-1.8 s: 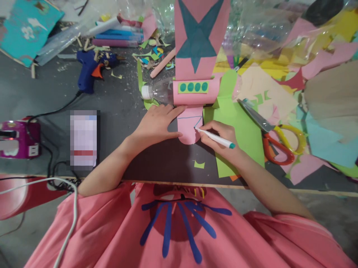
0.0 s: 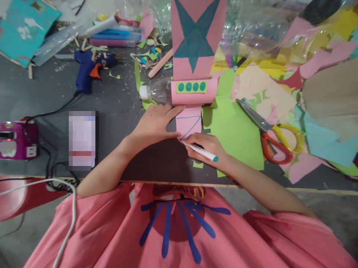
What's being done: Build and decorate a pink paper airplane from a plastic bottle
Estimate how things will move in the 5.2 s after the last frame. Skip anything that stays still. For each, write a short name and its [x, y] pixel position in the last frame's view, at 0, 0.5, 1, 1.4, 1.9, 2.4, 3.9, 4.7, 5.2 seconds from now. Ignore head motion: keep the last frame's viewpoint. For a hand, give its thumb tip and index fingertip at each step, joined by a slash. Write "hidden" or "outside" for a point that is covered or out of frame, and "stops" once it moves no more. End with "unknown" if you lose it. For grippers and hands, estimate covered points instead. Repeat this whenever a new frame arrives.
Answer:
white marker with teal end: [200, 150] [213, 125] [208, 121] [207, 120] [207, 122] [208, 124] [205, 138] [210, 119] [209, 120]
right hand: [186, 146]/[184, 147] [198, 126]/[196, 122] [198, 122]/[195, 116] [198, 122]/[195, 116] [198, 122]/[195, 119] [198, 124]/[194, 123] [192, 140]/[190, 140] [201, 119]/[196, 115] [200, 120]/[197, 117]

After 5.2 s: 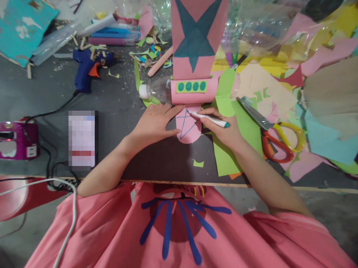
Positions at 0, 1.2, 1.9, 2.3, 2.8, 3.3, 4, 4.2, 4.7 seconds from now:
white marker with teal end: [209, 118] [220, 127] [222, 129] [224, 128] [201, 125] [197, 124] [203, 126] [206, 127] [211, 128]
right hand: [200, 119]/[197, 116] [210, 125]/[210, 133] [213, 128]/[210, 136] [214, 127]/[214, 135] [192, 127]/[191, 122] [187, 129]/[185, 123] [194, 128]/[191, 126] [196, 128]/[193, 128] [199, 129]/[199, 132]

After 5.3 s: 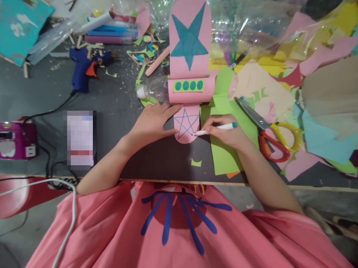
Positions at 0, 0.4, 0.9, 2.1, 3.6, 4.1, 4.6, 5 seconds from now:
white marker with teal end: [215, 129] [219, 128] [215, 119] [209, 114] [208, 117] stops
right hand: [202, 129]/[203, 134] [207, 126]/[209, 134] [205, 113]/[204, 118] [197, 112]/[197, 114] [198, 115]/[195, 117] stops

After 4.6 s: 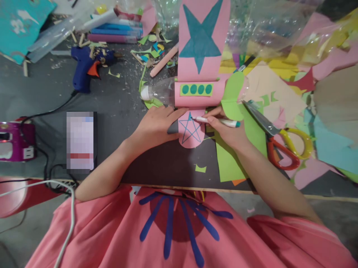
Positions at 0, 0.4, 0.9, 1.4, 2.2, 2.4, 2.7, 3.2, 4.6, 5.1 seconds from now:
white marker with teal end: [216, 121] [217, 122] [219, 121] [214, 127] [214, 130] [215, 127] [215, 127] [213, 132] [214, 127] [217, 124]
right hand: [204, 117]/[203, 120] [205, 117]/[204, 121] [208, 115]/[207, 121] [203, 124]/[200, 127] [202, 126]/[201, 131] [205, 122]/[203, 127] [203, 124]/[202, 129] [203, 128]/[201, 134] [203, 124]/[201, 128] [205, 121]/[203, 125]

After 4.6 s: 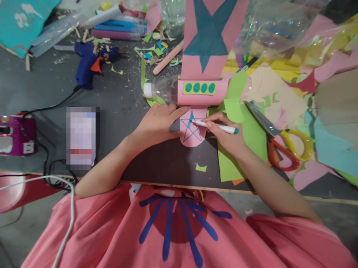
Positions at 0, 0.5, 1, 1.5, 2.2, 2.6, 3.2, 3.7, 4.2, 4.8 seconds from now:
right hand: [205, 123]/[203, 127] [207, 120]/[205, 124] [204, 124]/[205, 131] [206, 125]/[205, 131] [206, 124]/[205, 132] [207, 125]/[206, 132] [208, 122]/[207, 129] [206, 127]/[206, 134] [206, 124]/[207, 132] [208, 122]/[208, 128]

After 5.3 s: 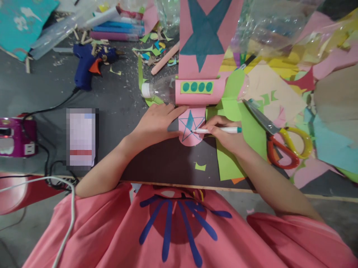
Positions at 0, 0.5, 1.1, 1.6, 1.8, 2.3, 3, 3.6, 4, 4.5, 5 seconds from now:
right hand: [204, 126]/[205, 133] [206, 125]/[205, 132] [207, 126]/[205, 133] [208, 125]/[206, 132] [208, 124]/[206, 132] [207, 126]/[206, 134] [207, 126]/[207, 134] [207, 122]/[206, 130] [208, 123]/[207, 131] [208, 119]/[206, 124] [209, 119]/[207, 126]

